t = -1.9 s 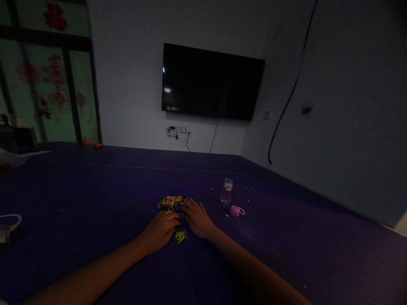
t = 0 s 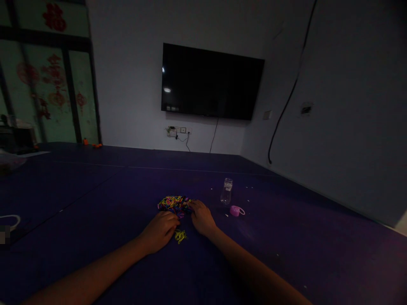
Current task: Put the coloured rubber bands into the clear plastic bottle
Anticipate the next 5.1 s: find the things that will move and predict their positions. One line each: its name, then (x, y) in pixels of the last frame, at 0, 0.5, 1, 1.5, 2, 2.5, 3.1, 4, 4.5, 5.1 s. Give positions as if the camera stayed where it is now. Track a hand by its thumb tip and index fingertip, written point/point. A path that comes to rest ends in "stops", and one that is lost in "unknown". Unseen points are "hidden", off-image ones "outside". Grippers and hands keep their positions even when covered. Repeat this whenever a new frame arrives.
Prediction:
right hand: (193, 215)/(186, 204) (194, 213)/(185, 203) (189, 216)/(181, 210) (196, 209)/(187, 198) (188, 213)/(181, 206) (186, 215)/(180, 207) (188, 212)/(181, 206) (181, 232)/(178, 235) (204, 202)/(198, 206) (198, 207)/(193, 209)

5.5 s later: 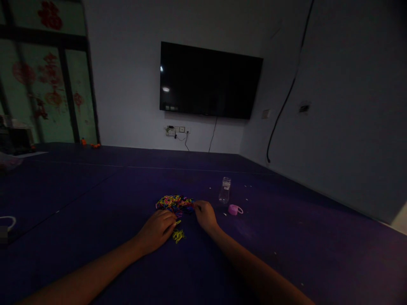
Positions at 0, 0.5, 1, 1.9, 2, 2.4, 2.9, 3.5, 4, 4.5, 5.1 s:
left hand: (176, 224)/(178, 227) (175, 224)/(176, 229) (175, 226)/(179, 228) (177, 231)/(179, 234) (176, 229)/(179, 230) (175, 218)/(171, 225) (174, 221)/(172, 228) (174, 224)/(174, 229) (174, 227)/(173, 231) (174, 231)/(173, 236) (175, 224)/(175, 231)
right hand: (195, 205)/(191, 211) (195, 202)/(188, 204) (195, 206)/(190, 212) (193, 206)/(188, 208) (188, 210)/(182, 211) (178, 225)/(173, 224) (178, 226)/(175, 227) (178, 224)/(174, 220) (179, 225)/(179, 226) (181, 231)/(182, 233) (193, 207)/(185, 204)

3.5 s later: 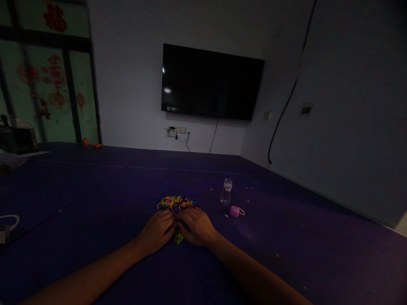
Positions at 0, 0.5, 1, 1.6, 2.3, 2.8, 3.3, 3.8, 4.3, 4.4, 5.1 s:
left hand: (176, 224)/(176, 230) (176, 227)/(174, 232) (176, 232)/(175, 237) (177, 225)/(177, 232) (185, 253)/(188, 231) (184, 244)/(188, 231) (185, 244)/(188, 231) (185, 244)/(188, 231) (186, 244)/(188, 231) (186, 244)/(188, 231) (184, 237)/(186, 228)
right hand: (179, 224)/(176, 220) (180, 226)/(181, 227) (183, 232)/(183, 234) (194, 208)/(186, 205) (189, 211)/(186, 204) (189, 208)/(185, 201) (187, 212)/(183, 205) stops

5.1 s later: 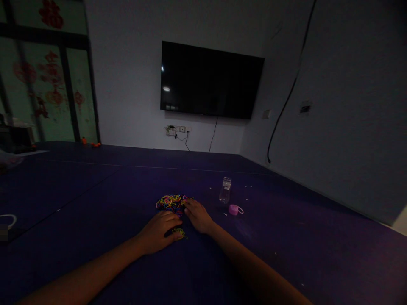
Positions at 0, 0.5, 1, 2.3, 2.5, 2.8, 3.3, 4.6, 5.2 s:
left hand: (183, 236)/(185, 226) (175, 221)/(180, 209) (175, 222)/(179, 208) (175, 223)/(181, 207) (175, 222)/(181, 208) (175, 222)/(180, 209) (174, 220)/(180, 210) (177, 232)/(180, 235) (175, 224)/(175, 229)
right hand: (185, 211)/(181, 204) (182, 216)/(176, 205) (181, 217)/(176, 207) (180, 219)/(174, 208) (181, 219)/(174, 209) (181, 220)/(174, 210) (181, 219)/(174, 209) (188, 214)/(183, 217) (185, 219)/(179, 218)

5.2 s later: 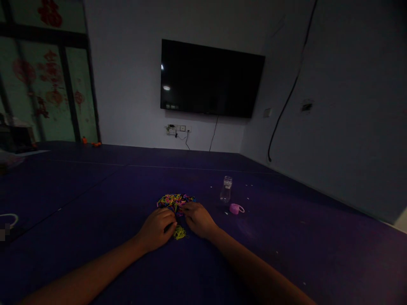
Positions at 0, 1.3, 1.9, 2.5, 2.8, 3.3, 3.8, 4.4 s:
left hand: (175, 223)/(176, 228) (177, 223)/(177, 229) (178, 221)/(182, 218) (173, 219)/(178, 216) (174, 221)/(179, 214) (174, 221)/(178, 211) (173, 218)/(178, 209) (174, 224)/(183, 227)
right hand: (186, 217)/(179, 217) (187, 213)/(180, 208) (190, 211)/(181, 209) (185, 220)/(177, 225) (185, 219)/(176, 222) (186, 218)/(175, 216) (184, 220)/(174, 211) (186, 217)/(178, 208)

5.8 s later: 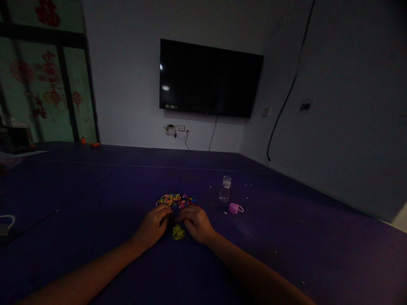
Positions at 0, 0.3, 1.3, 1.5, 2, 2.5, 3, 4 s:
left hand: (166, 216)/(175, 215) (167, 213)/(171, 204) (167, 213)/(175, 204) (172, 226)/(182, 225) (168, 218)/(179, 213) (169, 214)/(172, 205) (169, 213)/(171, 204) (175, 220)/(181, 218)
right hand: (184, 221)/(177, 224) (183, 228)/(178, 232) (185, 219)/(179, 221) (190, 211)/(184, 214) (188, 212)/(182, 214) (187, 213)/(180, 214) (186, 214)/(179, 215) (181, 212)/(175, 212)

